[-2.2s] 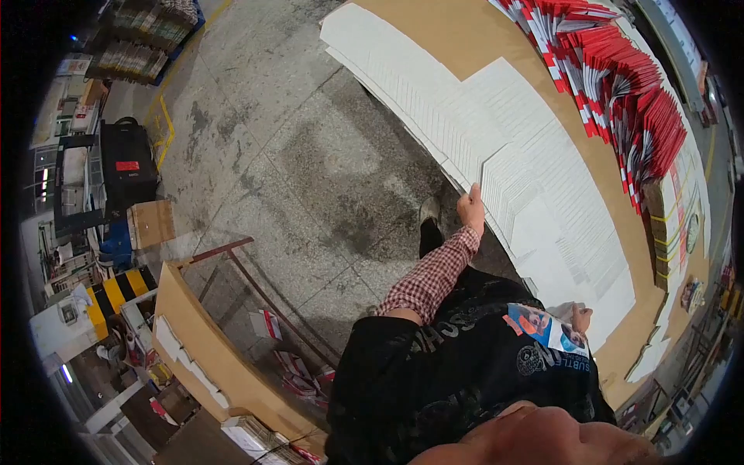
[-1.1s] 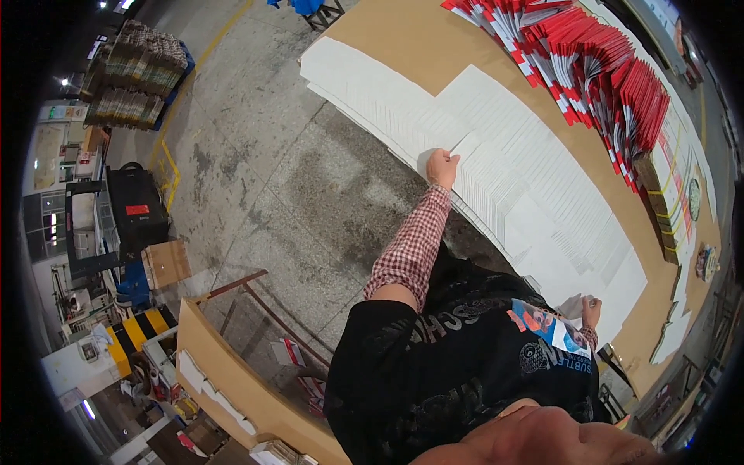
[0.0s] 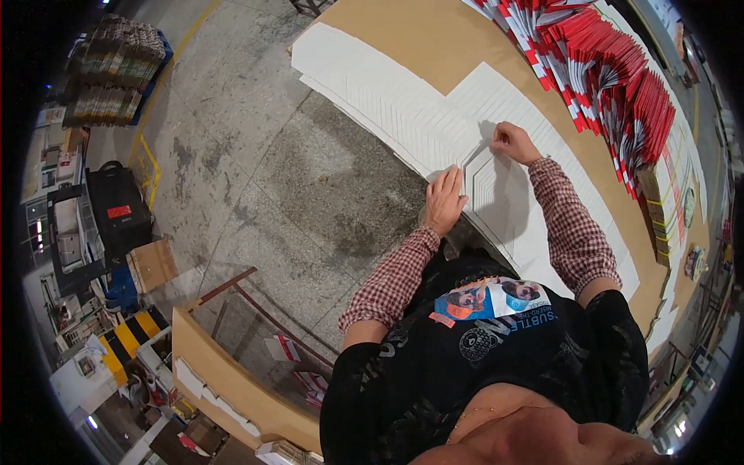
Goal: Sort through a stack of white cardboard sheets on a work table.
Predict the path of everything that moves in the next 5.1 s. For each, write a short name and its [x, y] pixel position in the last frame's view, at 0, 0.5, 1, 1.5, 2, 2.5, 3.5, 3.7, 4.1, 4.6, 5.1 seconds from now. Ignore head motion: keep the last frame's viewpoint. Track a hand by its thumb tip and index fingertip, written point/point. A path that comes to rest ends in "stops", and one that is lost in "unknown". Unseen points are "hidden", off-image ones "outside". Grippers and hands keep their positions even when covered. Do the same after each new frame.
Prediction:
right hand: [494, 144]/[496, 139] [494, 146]/[505, 152] [486, 130]/[486, 123] [488, 138]/[494, 143] [487, 136]/[492, 137] [488, 141]/[494, 145] [485, 132]/[489, 139] [484, 132]/[488, 137] [491, 136]/[498, 136] [496, 138]/[508, 139] [493, 140]/[508, 146]

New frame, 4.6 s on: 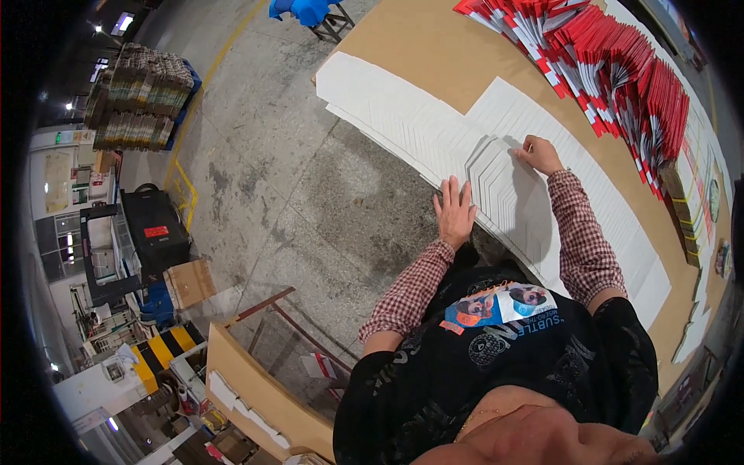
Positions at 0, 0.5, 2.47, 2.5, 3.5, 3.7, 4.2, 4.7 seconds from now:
stack of white cardboard sheets: [515, 207] [514, 209] [523, 226] [523, 226] [542, 239] [552, 246] [568, 277] [565, 274]
left hand: [474, 207]/[466, 183] [474, 208]/[466, 184] [496, 226]/[488, 202] [496, 226]/[488, 202] [473, 183]/[481, 192] [462, 177]/[473, 184] [484, 257]/[506, 241] [522, 262]/[520, 250]
right hand: [516, 153]/[528, 152] [514, 155]/[529, 159] [525, 173]/[534, 179] [525, 173]/[533, 179] [577, 220]/[583, 209] [622, 303]/[630, 299] [614, 318]/[617, 313] [613, 318]/[617, 311]

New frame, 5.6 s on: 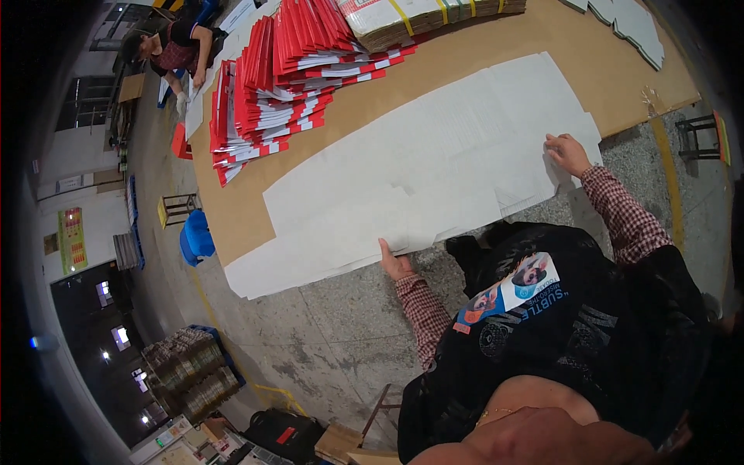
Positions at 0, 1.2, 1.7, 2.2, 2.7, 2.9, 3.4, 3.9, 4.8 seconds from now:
left hand: [380, 239]/[381, 233] [380, 238]/[381, 235] [387, 237]/[384, 243] [386, 238]/[384, 241] [379, 241]/[386, 239] [386, 237]/[389, 241] [396, 237]/[393, 239] [388, 243]/[386, 245] [382, 249]/[387, 234]
right hand: [553, 154]/[549, 144] [559, 150]/[556, 136] [565, 149]/[563, 132] [569, 148]/[567, 130] [571, 146]/[569, 128] [570, 144]/[568, 127] [575, 143]/[575, 127] [577, 143]/[577, 129] [577, 131]/[580, 119]

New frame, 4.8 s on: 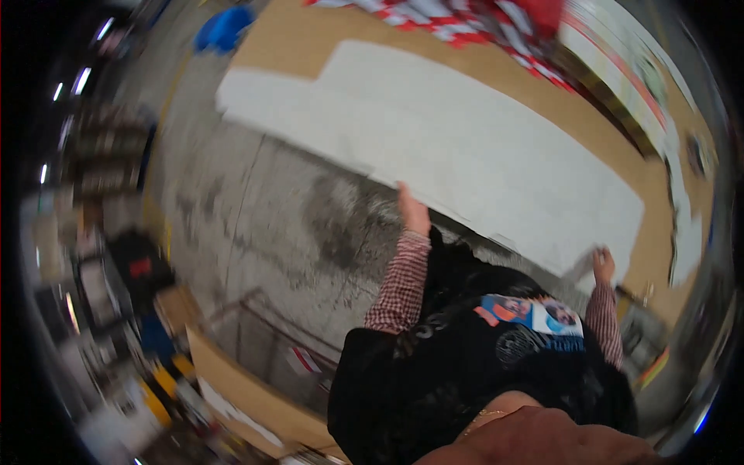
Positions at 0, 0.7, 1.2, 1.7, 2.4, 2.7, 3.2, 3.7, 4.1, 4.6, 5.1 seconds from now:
stack of white cardboard sheets: [471, 192] [456, 185] [429, 175] [429, 166] [431, 166] [431, 167] [433, 167] [435, 168] [438, 167] [424, 161] [432, 165]
left hand: [400, 182]/[409, 175] [418, 186]/[431, 188] [413, 178]/[397, 161] [423, 183]/[396, 152] [423, 185]/[397, 153] [422, 185]/[395, 154] [423, 184]/[395, 153] [424, 185]/[396, 154] [426, 185]/[397, 153] [412, 181]/[383, 154] unknown
right hand: [594, 251]/[602, 247] [599, 221]/[599, 215] [497, 149]/[494, 139] [411, 115]/[409, 109] [411, 118]/[419, 117] [419, 119]/[421, 113] [416, 123]/[430, 123] [411, 116]/[418, 114] [416, 120]/[423, 120] [393, 108]/[397, 105] [401, 111]/[413, 112]

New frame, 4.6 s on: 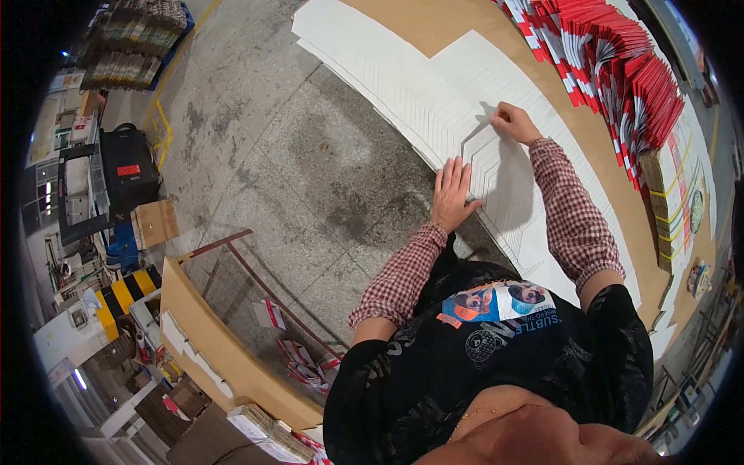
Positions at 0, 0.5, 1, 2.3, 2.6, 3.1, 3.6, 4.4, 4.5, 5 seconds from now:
stack of white cardboard sheets: [500, 188] [500, 192] [509, 208] [510, 217] [510, 219] [510, 218] [513, 219] stops
right hand: [491, 122]/[495, 120] [496, 128]/[503, 133] [536, 150]/[535, 146] [515, 161]/[520, 165] [516, 159]/[521, 156] [517, 160]/[525, 165] [526, 171]/[527, 165] [523, 164]/[534, 172] [523, 165]/[533, 173] [525, 171]/[532, 172]

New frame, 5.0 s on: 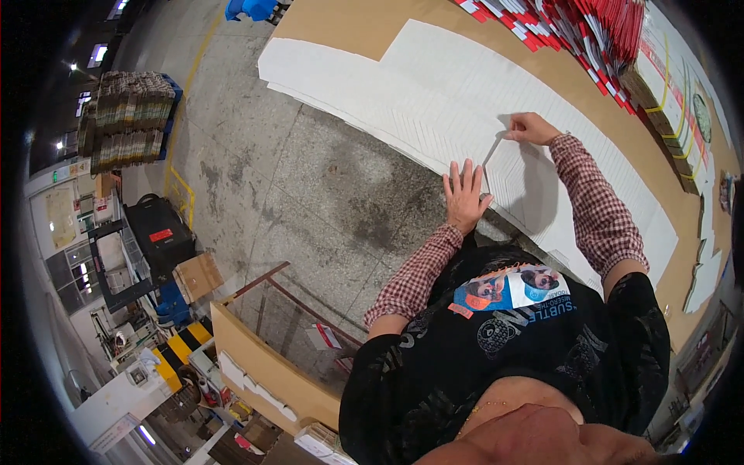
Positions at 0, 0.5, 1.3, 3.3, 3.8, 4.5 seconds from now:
stack of white cardboard sheets: [515, 188] [517, 185] [525, 189] [568, 231] [560, 232] [561, 230]
left hand: [491, 196]/[478, 166] [492, 195]/[480, 166] [503, 163]/[492, 136] [517, 209]/[516, 195] [516, 205]/[504, 196] [519, 206]/[521, 199]
right hand: [509, 133]/[518, 133] [511, 135]/[523, 137] [514, 141]/[522, 143] [613, 277]/[621, 265] [616, 279]/[624, 264] [618, 283]/[627, 269]

